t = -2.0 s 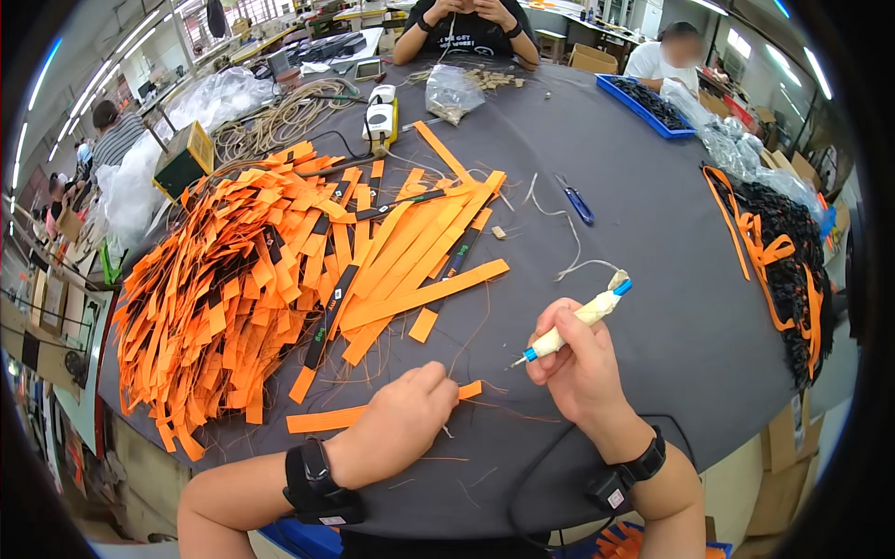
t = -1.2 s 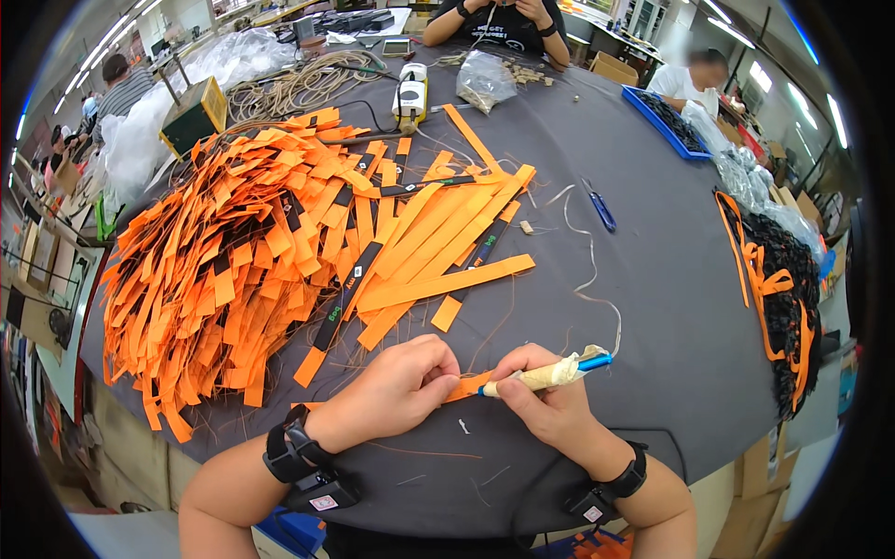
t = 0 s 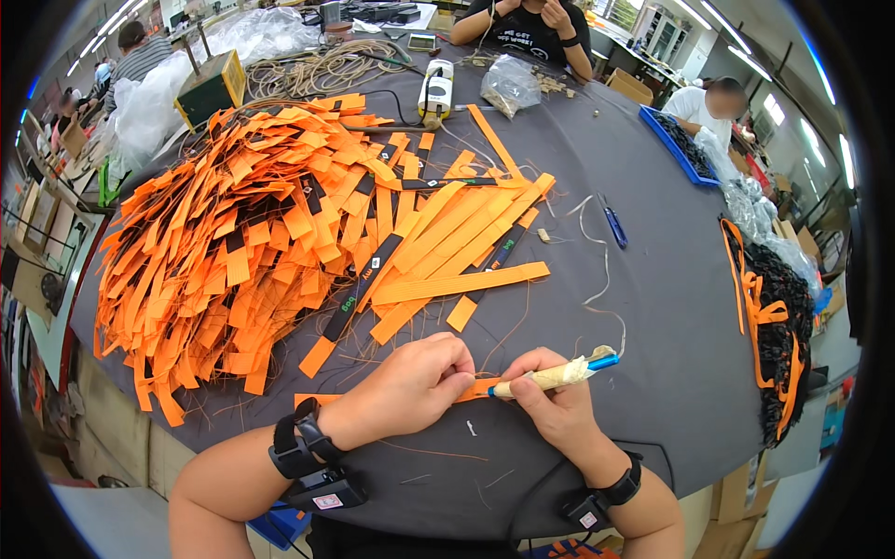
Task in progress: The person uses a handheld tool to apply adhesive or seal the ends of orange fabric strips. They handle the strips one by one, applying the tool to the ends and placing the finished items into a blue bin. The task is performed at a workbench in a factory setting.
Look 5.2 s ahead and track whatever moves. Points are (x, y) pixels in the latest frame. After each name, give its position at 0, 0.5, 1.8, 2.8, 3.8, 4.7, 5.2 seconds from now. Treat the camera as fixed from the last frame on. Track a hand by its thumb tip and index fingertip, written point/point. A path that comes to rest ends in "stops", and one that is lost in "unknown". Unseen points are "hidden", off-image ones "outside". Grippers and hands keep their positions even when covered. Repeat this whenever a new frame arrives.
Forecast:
tape-wrapped blue heat pen: (552, 377) (551, 376) (553, 367) (639, 327) (601, 348) (569, 348) (556, 369)
orange strip with black label: (406, 398) (404, 398) (406, 399) (386, 372) (407, 393) stops
left hand: (470, 377)/(461, 377) (471, 375)/(461, 378) (446, 340)/(445, 333) (432, 395)/(432, 315) (428, 393)/(440, 379) (455, 423)/(463, 413) (454, 378)/(453, 381)
right hand: (509, 382)/(507, 379) (509, 382)/(506, 377) (518, 369)/(511, 363) (633, 308)/(610, 319) (584, 337)/(563, 354) (573, 323)/(555, 343) (522, 366)/(513, 366)

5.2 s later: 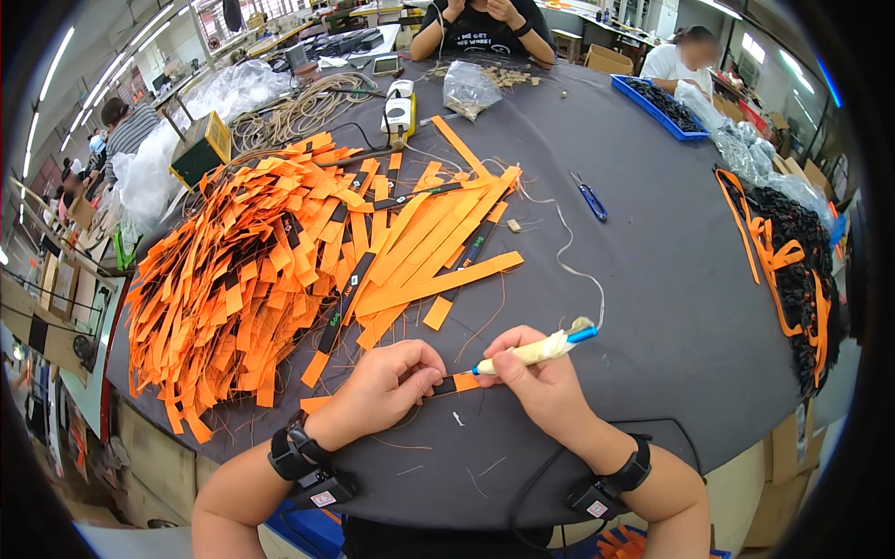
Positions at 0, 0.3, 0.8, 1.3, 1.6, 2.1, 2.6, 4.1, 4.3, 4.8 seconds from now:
right hand: (495, 353)/(490, 355) (484, 367)/(484, 363) (477, 373)/(482, 369) (475, 375)/(480, 369) (475, 374)/(479, 369) (481, 366)/(482, 370) (479, 374)/(482, 375) stops

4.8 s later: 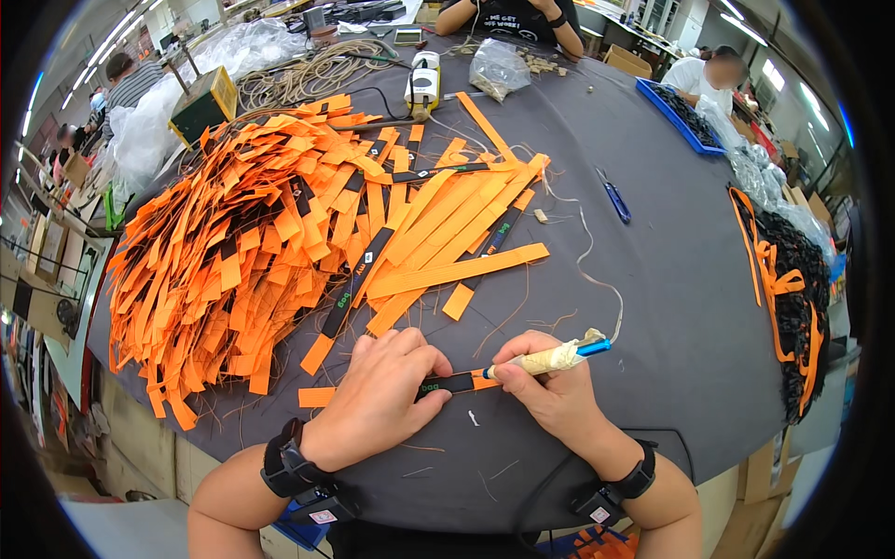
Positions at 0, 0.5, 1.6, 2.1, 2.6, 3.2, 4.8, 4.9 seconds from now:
tape-wrapped blue heat pen: (544, 361) (550, 353) (608, 304) (610, 301) (620, 288) (615, 310) (599, 317) (598, 318)
orange strip with black label: (403, 389) (402, 389) (282, 282) (199, 369) (256, 498) hidden hidden hidden
orange strip with black label: (459, 271) (459, 271) (459, 271) (459, 271) (459, 271) (459, 271) (432, 369) (431, 369)
left hand: (442, 398)/(440, 377) (440, 400)/(443, 370) (281, 360)/(285, 307) (214, 446)/(193, 405) (266, 531)/(253, 527) (274, 477)/(284, 431) (499, 381)/(500, 371) (498, 381)/(498, 372)
right hand: (497, 370)/(501, 368) (506, 360)/(504, 360) (606, 282)/(586, 299) (609, 279)/(589, 294) (619, 268)/(601, 276) (613, 293)/(592, 306) (596, 296)/(580, 312) (595, 296)/(578, 312)

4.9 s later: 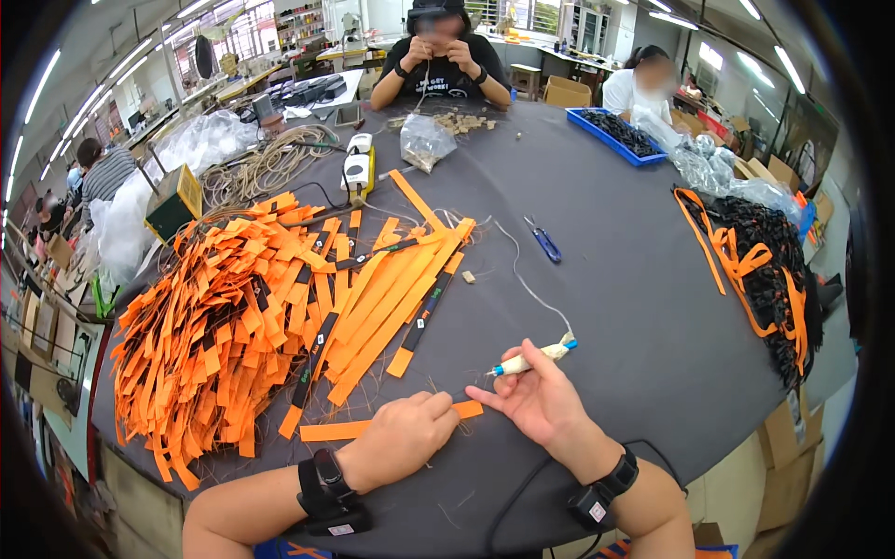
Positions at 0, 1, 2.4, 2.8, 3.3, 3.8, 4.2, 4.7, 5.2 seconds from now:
tape-wrapped blue heat pen: (533, 358) (535, 373) (514, 379) (511, 380) (521, 372) (530, 362) (531, 369) (521, 378) (522, 373)
left hand: (450, 427)/(448, 419) (438, 411)/(434, 410) (438, 405)/(436, 404) (438, 403)/(436, 403) (400, 364)/(404, 363) (409, 428)/(403, 409) (411, 434)/(425, 414) (459, 440)/(445, 420) (452, 423)/(445, 417)
right hand: (527, 338)/(512, 356) (507, 370)/(497, 375) (483, 381)/(478, 387) (481, 382)/(476, 387) (493, 368)/(484, 377) (513, 354)/(498, 366) (512, 361)/(497, 376) (514, 358)/(498, 380) (514, 354)/(498, 375)

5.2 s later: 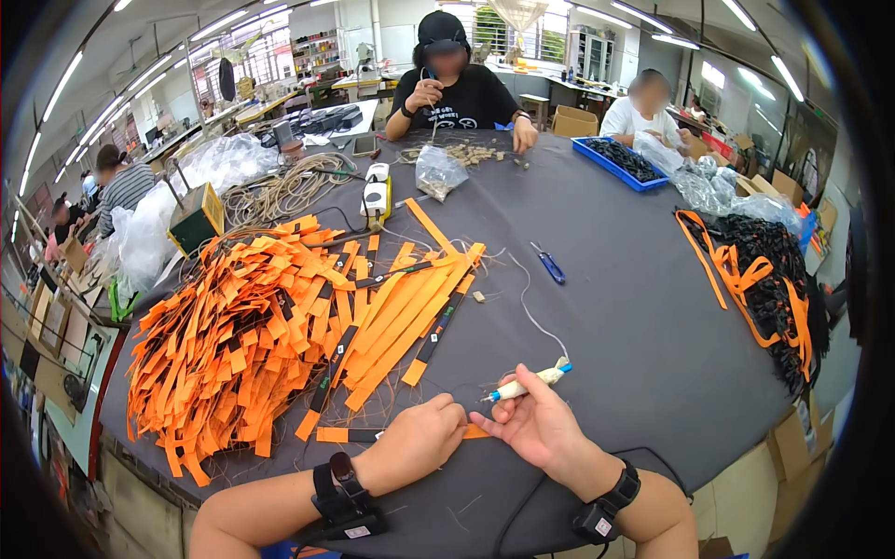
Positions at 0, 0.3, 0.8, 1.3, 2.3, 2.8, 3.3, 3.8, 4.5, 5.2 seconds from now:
tape-wrapped blue heat pen: (529, 383) (525, 383) (536, 385) (518, 394) (515, 399) (516, 396) (515, 395) (517, 395) (537, 378) (556, 363)
left hand: (462, 430)/(455, 425) (456, 425)/(450, 421) (456, 421)/(452, 424) (457, 419)/(452, 423) (456, 415)/(453, 422) (452, 407)/(449, 415) (451, 405)/(450, 413) unknown
right hand: (521, 365)/(506, 385) (515, 370)/(502, 389) (499, 393)/(502, 394) (481, 402)/(485, 408) (477, 412)/(483, 414) (478, 404)/(482, 407) (477, 405)/(481, 407) (478, 403)/(482, 405) (509, 377)/(504, 382) (541, 351)/(523, 354)

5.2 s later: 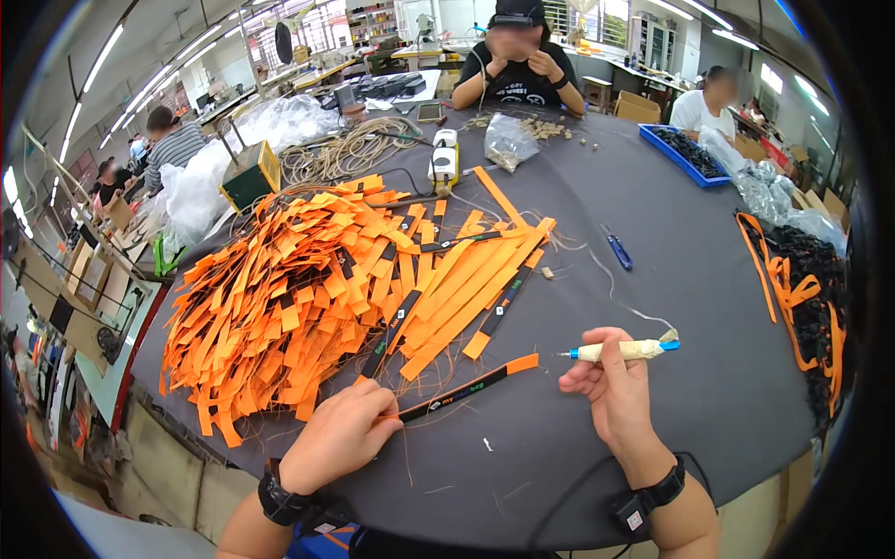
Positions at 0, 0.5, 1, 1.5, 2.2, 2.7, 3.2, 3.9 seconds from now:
tape-wrapped blue heat pen: (621, 351) (570, 405) (577, 401) (595, 391) (602, 378) (627, 372) (737, 385) (744, 341)
orange strip with black label: (450, 397) (507, 410) (506, 392) (516, 372) (250, 522) hidden hidden hidden
bunch of orange strips: hidden hidden hidden hidden hidden hidden (257, 242) (187, 193)
left hand: (399, 424)/(387, 418) (442, 409)/(445, 405) (473, 382)/(470, 366) (477, 383)/(476, 356) (251, 513)/(232, 509) (179, 256)/(163, 222) (266, 258)/(240, 269) (174, 230)/(168, 219)
right hand: (609, 337)/(588, 338) (535, 405)/(542, 379) (539, 398)/(549, 369) (553, 386)/(564, 361) (576, 371)/(573, 348) (601, 359)/(600, 339) (720, 380)/(724, 353) (725, 325)/(726, 313)

